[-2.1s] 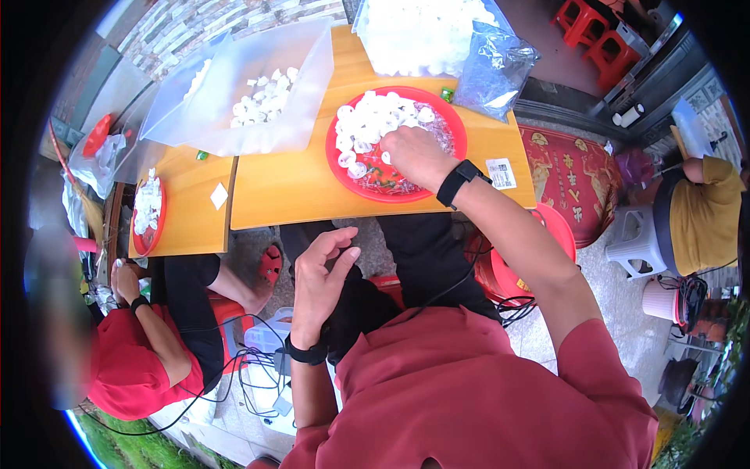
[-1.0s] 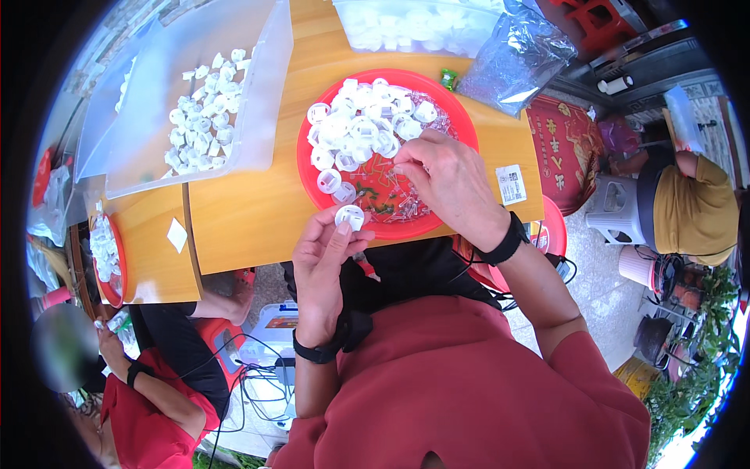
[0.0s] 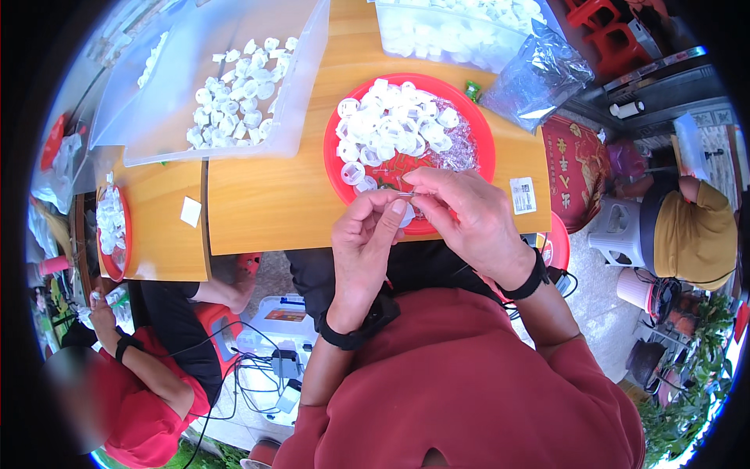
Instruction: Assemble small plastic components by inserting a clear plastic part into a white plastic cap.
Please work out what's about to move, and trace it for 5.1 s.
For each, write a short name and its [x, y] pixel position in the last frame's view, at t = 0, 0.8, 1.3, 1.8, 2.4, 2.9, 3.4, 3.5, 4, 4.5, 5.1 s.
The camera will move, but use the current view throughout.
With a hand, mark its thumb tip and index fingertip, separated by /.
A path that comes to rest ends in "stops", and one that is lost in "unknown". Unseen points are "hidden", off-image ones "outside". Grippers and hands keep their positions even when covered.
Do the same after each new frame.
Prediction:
white plastic cap: [403, 215] [399, 209] [392, 202] [396, 201] [390, 204] [388, 204] [394, 207] [397, 209] [408, 212] [406, 217] [364, 181]
clear part with metal leads: [409, 195] [420, 191] [420, 203] [415, 206] [409, 206] [406, 204] [404, 215] [406, 217] [411, 222] [410, 227] hidden
left hand: [398, 204]/[404, 198] [410, 215]/[403, 193] [391, 214]/[383, 184] [398, 213]/[389, 186] [396, 219]/[383, 189] [396, 216]/[382, 190] [398, 222]/[388, 194] [401, 224]/[388, 198] [406, 229]/[388, 205] [400, 228]/[392, 209] [359, 195]/[342, 174]
right hand: [419, 203]/[416, 182] [434, 200]/[437, 191] [432, 210]/[437, 204] [425, 213]/[431, 206] [421, 215]/[427, 211] [414, 213]/[423, 209] [416, 224]/[412, 189] [415, 226]/[409, 192] [422, 230]/[419, 198] [419, 235]/[420, 200] [426, 214]/[432, 179]

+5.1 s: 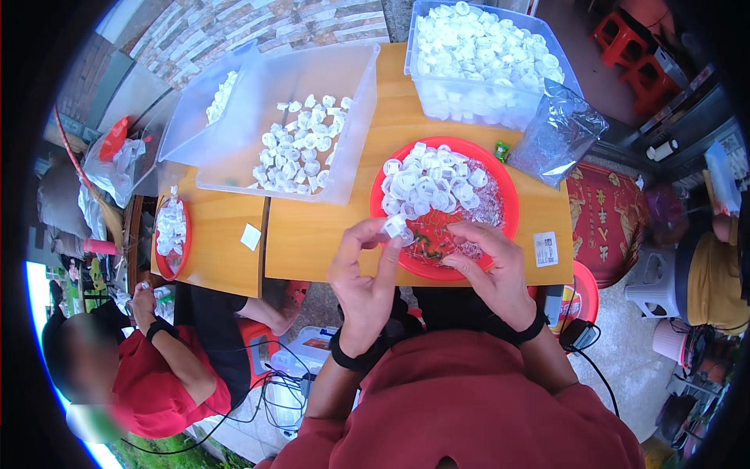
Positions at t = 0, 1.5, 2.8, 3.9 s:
white plastic cap: hidden [399, 260] [407, 270] [421, 251]
left hand: [391, 238]/[378, 221] [396, 249]/[407, 243] [426, 261]/[427, 270] [424, 264]/[419, 230]
right hand: [448, 258]/[454, 229] [430, 222]/[443, 220] [439, 260]/[443, 253] [451, 266]/[455, 258]

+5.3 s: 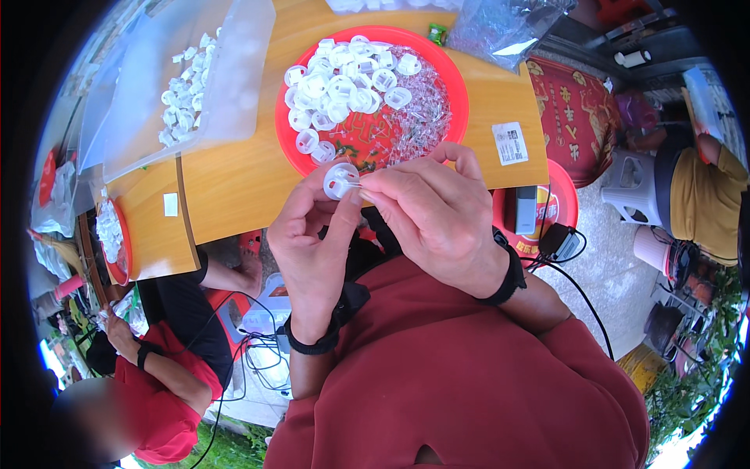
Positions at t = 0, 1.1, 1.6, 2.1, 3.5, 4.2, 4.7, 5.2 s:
white plastic cap: [341, 181] [346, 186] [367, 195] [363, 196] [166, 118] hidden hidden hidden
clear part with metal leads: [356, 185] [364, 191] [376, 202] [373, 203] hidden hidden hidden hidden
white plastic cap: hidden hidden hidden hidden hidden [327, 151] [332, 150] [338, 135]
left hand: [354, 196]/[343, 166] [353, 202]/[329, 171] [369, 210]/[353, 177] [365, 211]/[347, 180] [187, 130]/[146, 118] outside [325, 168]/[311, 148] [321, 134]/[325, 125]
right hand: [380, 194]/[372, 179] [371, 201]/[368, 165] [377, 218]/[361, 174] [377, 220]/[360, 178] [392, 202]/[384, 170] [373, 108]/[374, 96] [374, 119]/[379, 112] [389, 113]/[393, 111]

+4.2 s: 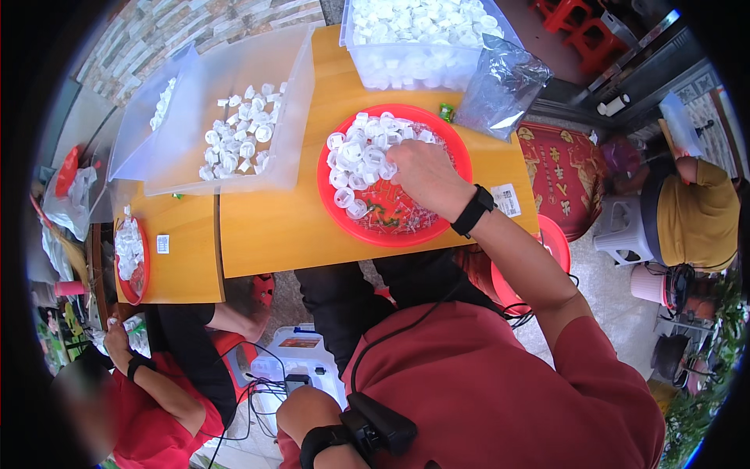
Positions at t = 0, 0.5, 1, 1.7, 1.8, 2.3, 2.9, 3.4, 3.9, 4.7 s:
white plastic cap: [356, 209] [360, 208] [364, 196] [386, 236] [394, 230] [382, 243] [372, 236] [364, 230] [383, 216] [383, 219]
clear part with metal leads: hidden hidden hidden hidden [388, 191] [393, 204] [389, 207] [403, 198] [416, 213] [413, 213]
right hand: [396, 174]/[397, 164] [399, 182]/[402, 177] [412, 178]/[414, 176] [390, 194]/[392, 192] [391, 192]/[388, 196] [400, 199]/[393, 196] [395, 209]/[397, 202] [414, 201]/[411, 194] [427, 218]/[429, 210] [419, 223]/[424, 215]

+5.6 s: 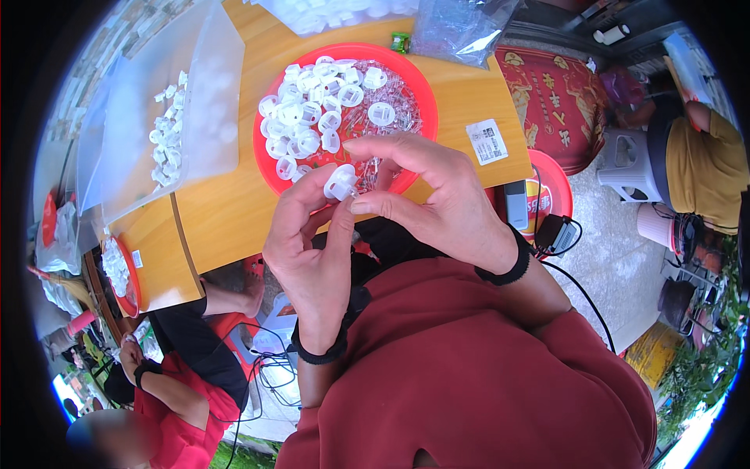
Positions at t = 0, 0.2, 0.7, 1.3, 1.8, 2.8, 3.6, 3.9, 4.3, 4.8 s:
white plastic cap: [340, 182] [344, 185] [340, 186] [339, 196] [299, 177] hidden hidden hidden hidden hidden
white plastic cap: [330, 142] [330, 142] [330, 142] [330, 142] [330, 142] [302, 186] [300, 206] [309, 190] [313, 197] [317, 196]
left hand: [349, 202]/[329, 171] [354, 202]/[327, 174] [341, 205]/[320, 183] [333, 205]/[317, 185] [306, 190]/[283, 175] [290, 182]/[305, 167] [301, 197]/[307, 183] [316, 181]/[323, 172] [307, 184]/[316, 182] [315, 193]/[322, 171]
right hand: [357, 203]/[357, 163] [359, 211]/[346, 163] [354, 205]/[344, 166] [350, 217]/[340, 172] [353, 190]/[348, 151] [311, 187]/[304, 178] [338, 167]/[347, 160] [328, 183]/[341, 175] [334, 189]/[327, 175] [345, 180]/[339, 168]

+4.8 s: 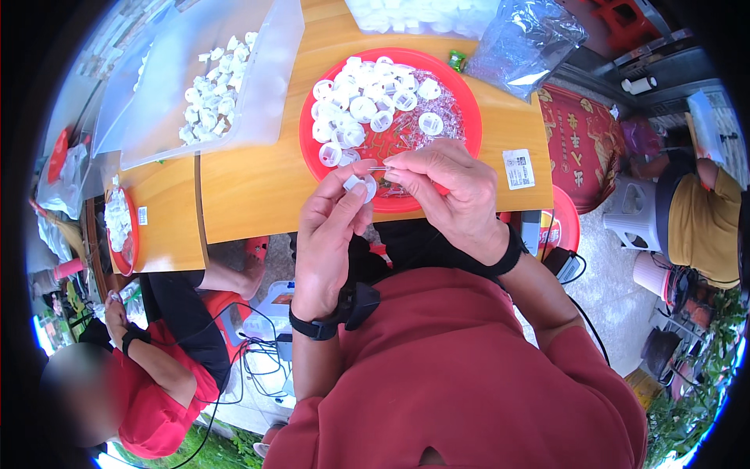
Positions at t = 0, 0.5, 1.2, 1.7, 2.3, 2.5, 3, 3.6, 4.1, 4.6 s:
white plastic cap: [361, 186] [384, 190] [385, 192] [371, 181] [362, 177] [367, 177] [376, 178] stops
clear part with metal leads: [381, 169] [398, 174] [401, 178] [409, 173] [391, 184] stops
left hand: [361, 183]/[369, 165] [382, 186]/[382, 166] [391, 194]/[388, 178] [381, 192]/[373, 160] [368, 193]/[356, 152] [370, 194]/[358, 153] [372, 194]/[363, 168] stops
right hand: [395, 176]/[394, 164] [410, 179]/[409, 174] [415, 186]/[417, 176] [420, 180]/[424, 171] [410, 190]/[412, 180] [405, 192]/[409, 184] [396, 196]/[402, 188] [403, 194]/[410, 188] [403, 196]/[410, 190] [398, 195]/[404, 187]

